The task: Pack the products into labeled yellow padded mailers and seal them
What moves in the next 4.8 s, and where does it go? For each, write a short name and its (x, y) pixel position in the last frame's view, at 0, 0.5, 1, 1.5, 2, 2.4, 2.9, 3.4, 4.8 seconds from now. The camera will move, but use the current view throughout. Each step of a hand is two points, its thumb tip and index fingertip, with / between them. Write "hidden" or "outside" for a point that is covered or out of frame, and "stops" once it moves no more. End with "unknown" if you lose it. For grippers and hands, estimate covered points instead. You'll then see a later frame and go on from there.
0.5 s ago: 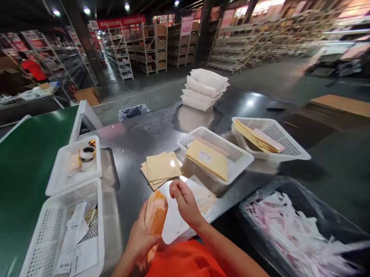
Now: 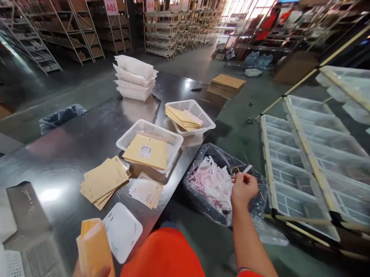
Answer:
bundle of orange product packets: outside outside outside outside outside outside outside outside (61, 251)
right hand: (237, 172)/(239, 174) (128, 211)/(133, 212) outside outside outside outside outside outside (43, 258)/(45, 246)

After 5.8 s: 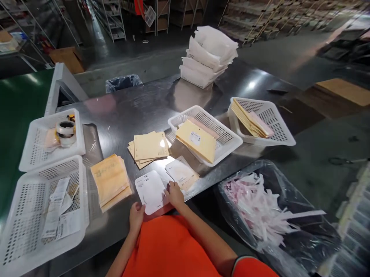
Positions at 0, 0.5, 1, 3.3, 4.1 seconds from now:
stack of white rounded sachets: (151, 191) (154, 193) (156, 195) (163, 186) (156, 185)
white and peach face mask sachets: (182, 173) (182, 173) (187, 173) (147, 192) (159, 186)
small tan cardboard piece: hidden hidden hidden (203, 147) (211, 144)
right hand: (167, 189)/(170, 183) (187, 177)/(193, 172) (194, 169)/(194, 172) (212, 144)/(212, 143) (212, 141)/(211, 142)

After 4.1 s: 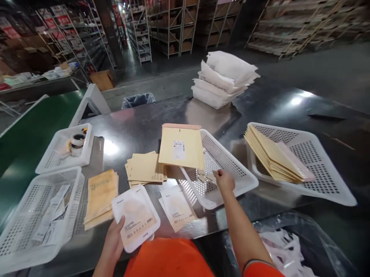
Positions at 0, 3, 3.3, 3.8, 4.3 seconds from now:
stack of white rounded sachets: (134, 215) (106, 247) stops
white and peach face mask sachets: (136, 218) (139, 213) (132, 218) (130, 221) (129, 223)
small tan cardboard piece: (211, 176) (143, 214) (137, 219) (137, 222) (137, 224)
left hand: (128, 216)/(127, 209) outside (86, 274)/(95, 259) (95, 264)/(103, 254) (97, 262)/(105, 252)
right hand: (212, 173)/(213, 174) (140, 231)/(145, 214) (134, 242)/(139, 221) (133, 247)/(137, 222) (132, 249)/(138, 225)

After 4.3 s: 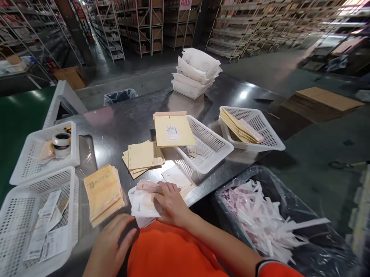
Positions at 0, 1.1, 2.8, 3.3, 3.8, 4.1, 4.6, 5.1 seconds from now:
white and peach face mask sachets: (146, 199) (138, 207) (137, 201) (165, 175) (191, 171) (193, 168) (192, 165) (191, 163)
labeled yellow padded mailer: (173, 130) (173, 130) (173, 130) (173, 130) (173, 130) (176, 130) (177, 126) (177, 109)
small tan cardboard piece: (154, 198) (147, 203) hidden hidden hidden hidden hidden hidden
left hand: (134, 228)/(136, 222) (134, 228)/(113, 197) unknown
right hand: (156, 218)/(155, 199) (147, 234)/(151, 203) (112, 231)/(115, 221) (168, 191)/(172, 177) (193, 180)/(196, 172) (194, 176)/(199, 167) (194, 172)/(198, 163) (193, 170)/(197, 161)

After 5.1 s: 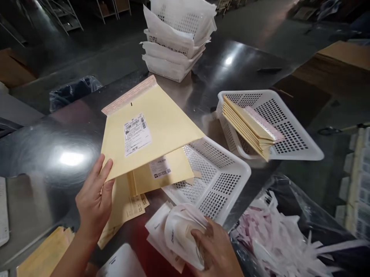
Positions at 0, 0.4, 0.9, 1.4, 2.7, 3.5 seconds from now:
labeled yellow padded mailer: (142, 131) (142, 130) (145, 131) (145, 131) (145, 133) (152, 149)
stack of labeled yellow padded mailers: (160, 169) (160, 169) (160, 169) (160, 169) (160, 169) (154, 157)
left hand: (111, 178)/(111, 161) (112, 177)/(111, 160) (114, 178)/(113, 161) (114, 179)/(113, 162) (117, 178)/(115, 161) (147, 191)/(142, 177)

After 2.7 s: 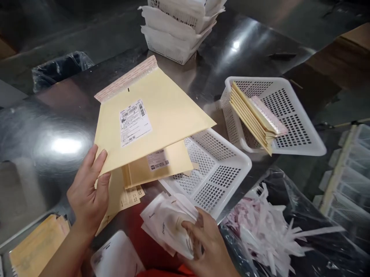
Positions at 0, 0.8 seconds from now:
labeled yellow padded mailer: (142, 119) (149, 138)
stack of labeled yellow padded mailers: (157, 162) (151, 147)
left hand: (108, 170)/(104, 152) (142, 183)/(138, 168)

